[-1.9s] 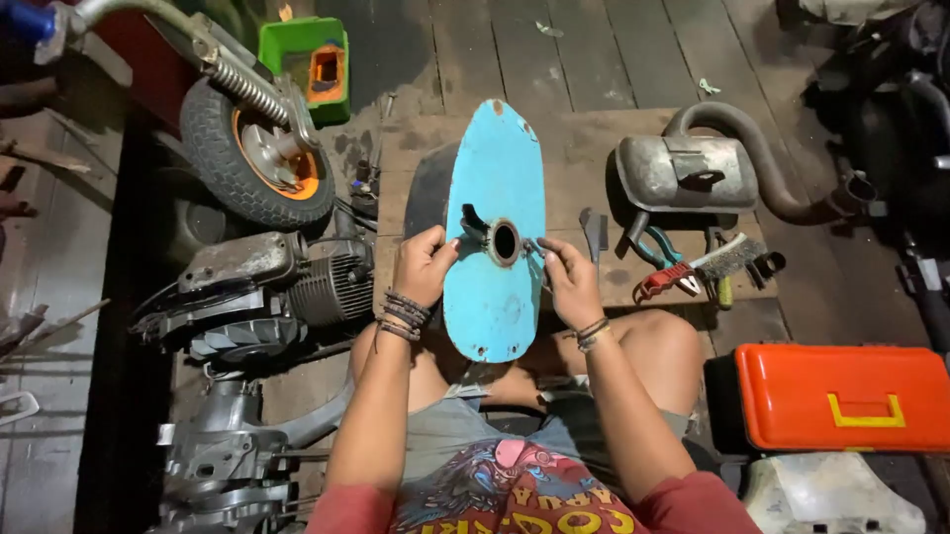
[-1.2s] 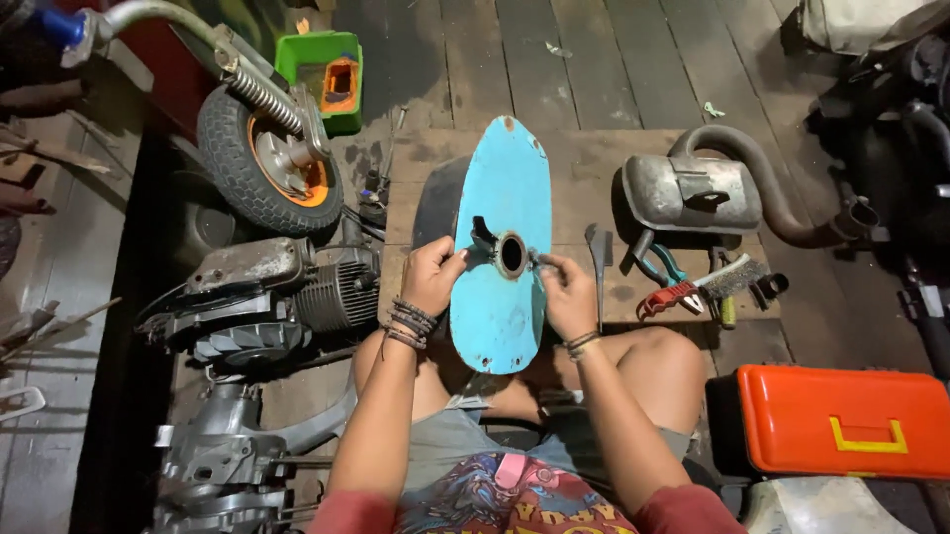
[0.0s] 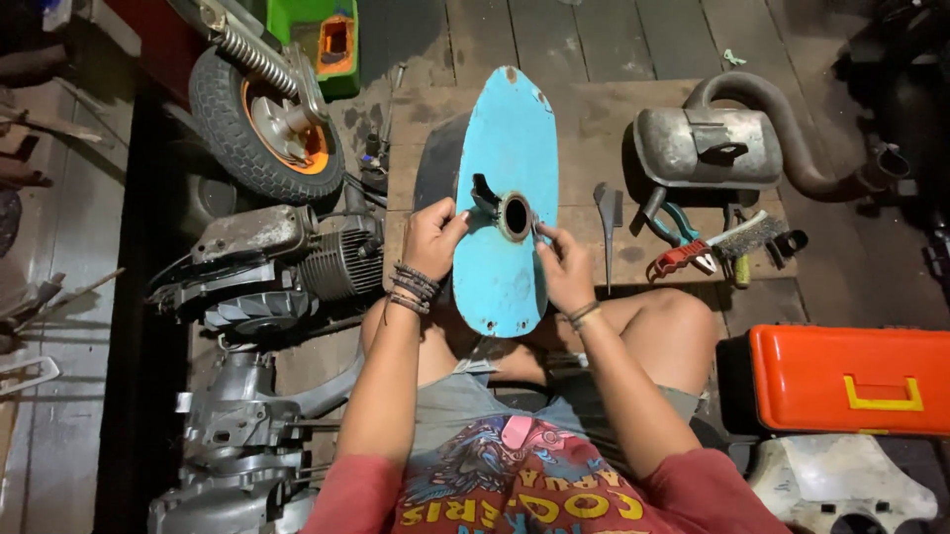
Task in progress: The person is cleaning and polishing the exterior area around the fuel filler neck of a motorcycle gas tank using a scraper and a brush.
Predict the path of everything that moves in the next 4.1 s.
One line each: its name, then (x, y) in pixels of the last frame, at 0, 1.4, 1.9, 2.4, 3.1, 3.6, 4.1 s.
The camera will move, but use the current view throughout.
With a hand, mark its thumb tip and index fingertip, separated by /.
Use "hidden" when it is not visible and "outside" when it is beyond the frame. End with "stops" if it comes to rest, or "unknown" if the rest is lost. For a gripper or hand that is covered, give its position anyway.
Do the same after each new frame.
small wire brush: (540, 233) (554, 248) (546, 232) (540, 232) (547, 256) (542, 239) (548, 236)
right hand: (544, 246)/(541, 227) (564, 252)/(556, 243) (553, 244)/(548, 225) (543, 250)/(538, 227) (558, 267)/(547, 250) (551, 255)/(540, 234) (560, 253)/(550, 235)

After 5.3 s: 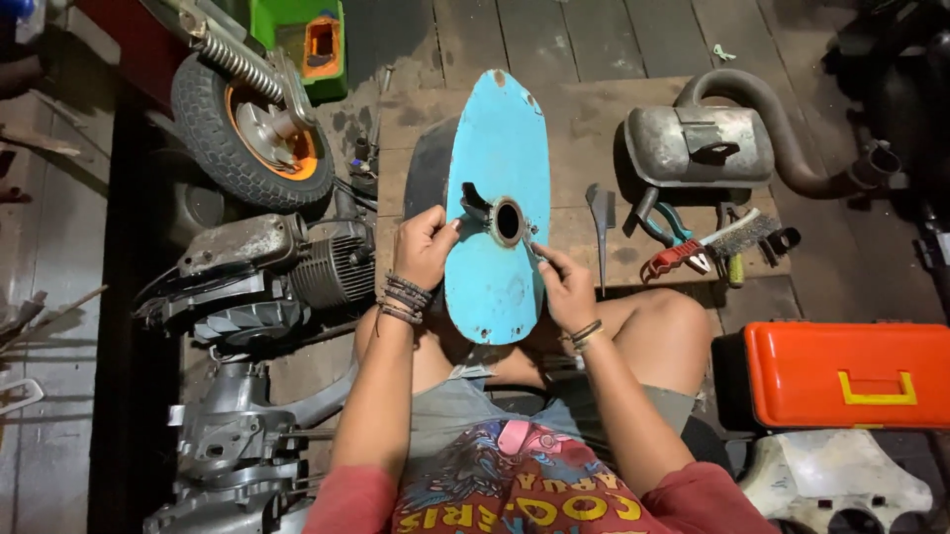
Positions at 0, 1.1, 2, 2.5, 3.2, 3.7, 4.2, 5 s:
small wire brush: (536, 252) (501, 244) (525, 262) (538, 262) (537, 259) (534, 263) (516, 262) (530, 264)
right hand: (546, 266)/(534, 248) (515, 258)/(496, 238) (541, 273)/(526, 258) (551, 276)/(539, 260) (553, 272)/(539, 256) (548, 278)/(537, 259) (529, 273)/(515, 257) (542, 278)/(529, 263)

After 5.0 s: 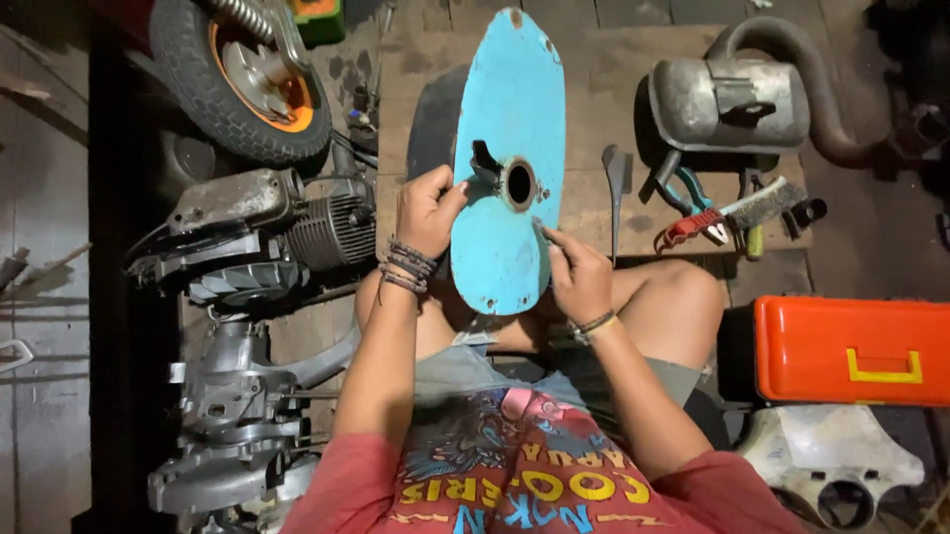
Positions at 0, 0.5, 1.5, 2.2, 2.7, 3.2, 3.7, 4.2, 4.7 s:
small wire brush: (545, 233) (528, 228) (526, 231) (532, 232) (512, 220) (557, 205) (528, 157) (549, 149) (557, 161)
right hand: (556, 248)/(544, 231) (540, 244)/(529, 223) (541, 246)/(528, 226) (544, 245)/(530, 226) (526, 232)/(510, 210) (573, 218)/(574, 200) (534, 156)/(535, 145) (553, 148)/(554, 141) (559, 159)/(565, 161)

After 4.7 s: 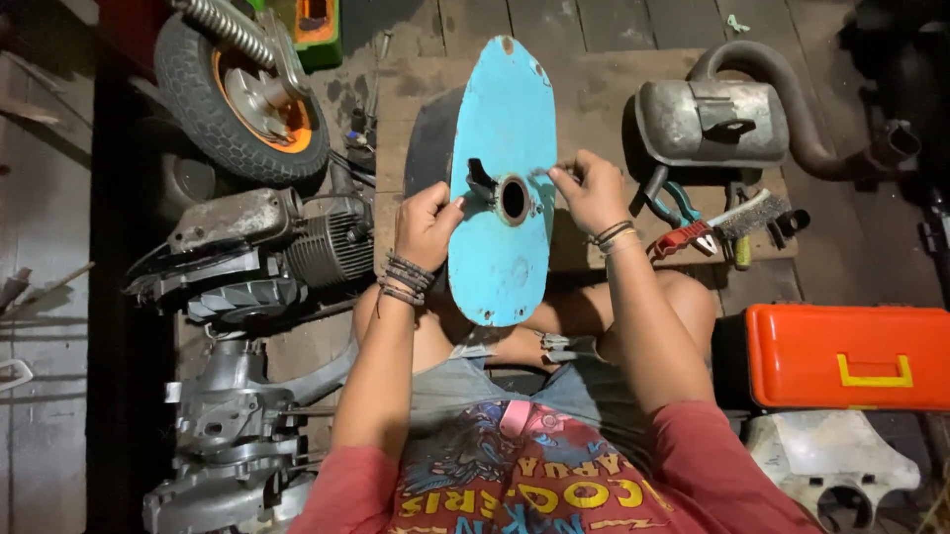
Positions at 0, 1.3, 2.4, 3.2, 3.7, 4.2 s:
small wire brush: (551, 175) (542, 188) (562, 194) (552, 191) (558, 207) (560, 190)
right hand: (553, 173)/(559, 174) (541, 185)/(543, 183) (566, 194)/(572, 192) (556, 192)/(558, 190) (568, 207)/(572, 208) (564, 190)/(567, 186)

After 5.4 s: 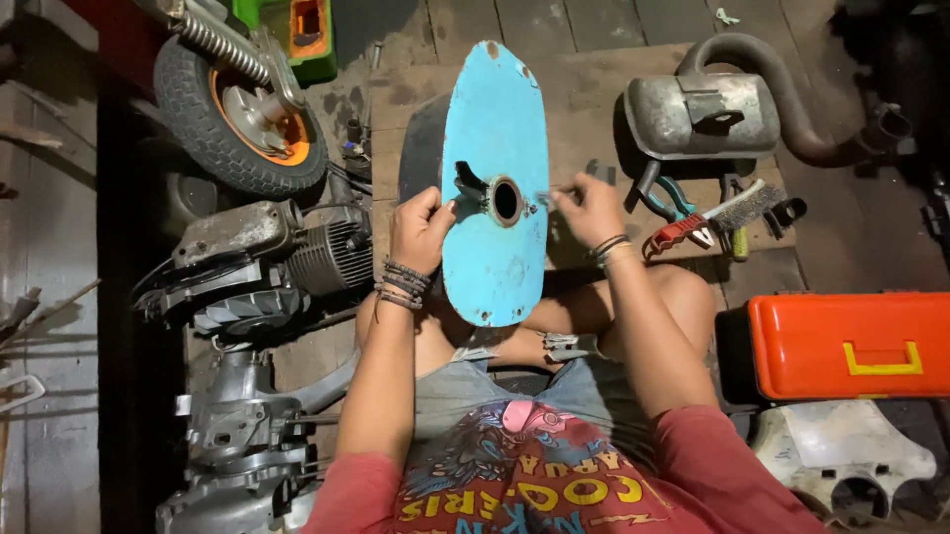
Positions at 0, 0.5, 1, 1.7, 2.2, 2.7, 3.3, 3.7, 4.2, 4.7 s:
small wire brush: (554, 196) (555, 189) (562, 190) (550, 192) (551, 195) (542, 200) (550, 228) (543, 224) (509, 234) (506, 239)
right hand: (557, 197)/(565, 193) (559, 189)/(575, 191) (564, 193)/(576, 190) (560, 194)/(563, 193) (557, 198)/(561, 195) (547, 203)/(552, 204) (555, 229)/(561, 226) (553, 225)/(555, 225) (511, 237)/(515, 232) (506, 241)/(508, 236)

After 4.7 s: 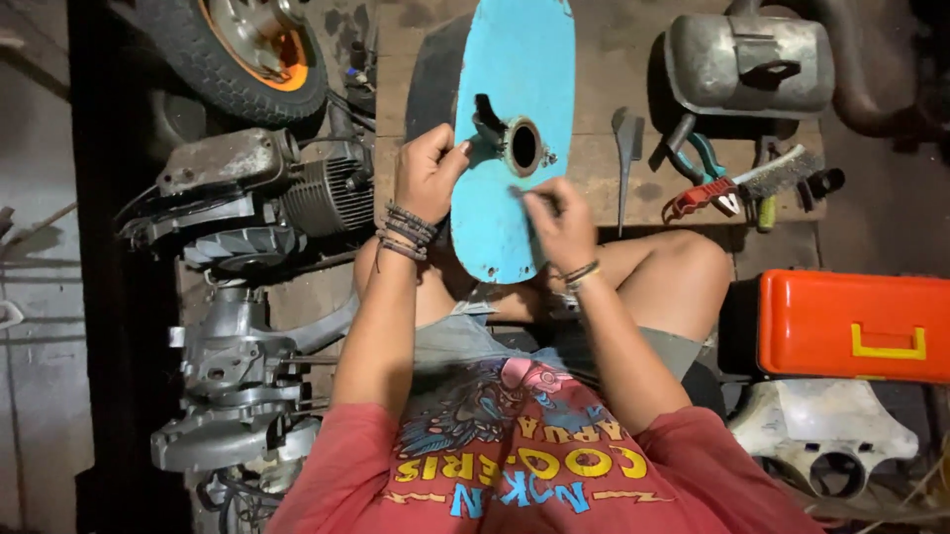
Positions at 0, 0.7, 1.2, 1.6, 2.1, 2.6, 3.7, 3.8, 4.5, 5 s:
light blue motorcycle gas tank: (503, 128) (510, 125) (506, 126) (505, 125) (511, 138) (518, 144) stops
small wire brush: (527, 194) (538, 232) (547, 213) (555, 204) (584, 195) (615, 169) (593, 170) stops
gray scraper with thin handle: (626, 151) (626, 151) (626, 151) (626, 151) (626, 151) (626, 151) (626, 151) (626, 151) (624, 171) (620, 199)
right hand: (528, 197)/(531, 191) (539, 238)/(541, 229) (548, 215)/(550, 212) (555, 207)/(563, 203) (584, 195)/(595, 201) (623, 180)/(625, 180) (630, 185)/(647, 182) (631, 188)/(643, 181) (634, 196)/(645, 175) (621, 231)/(633, 202)

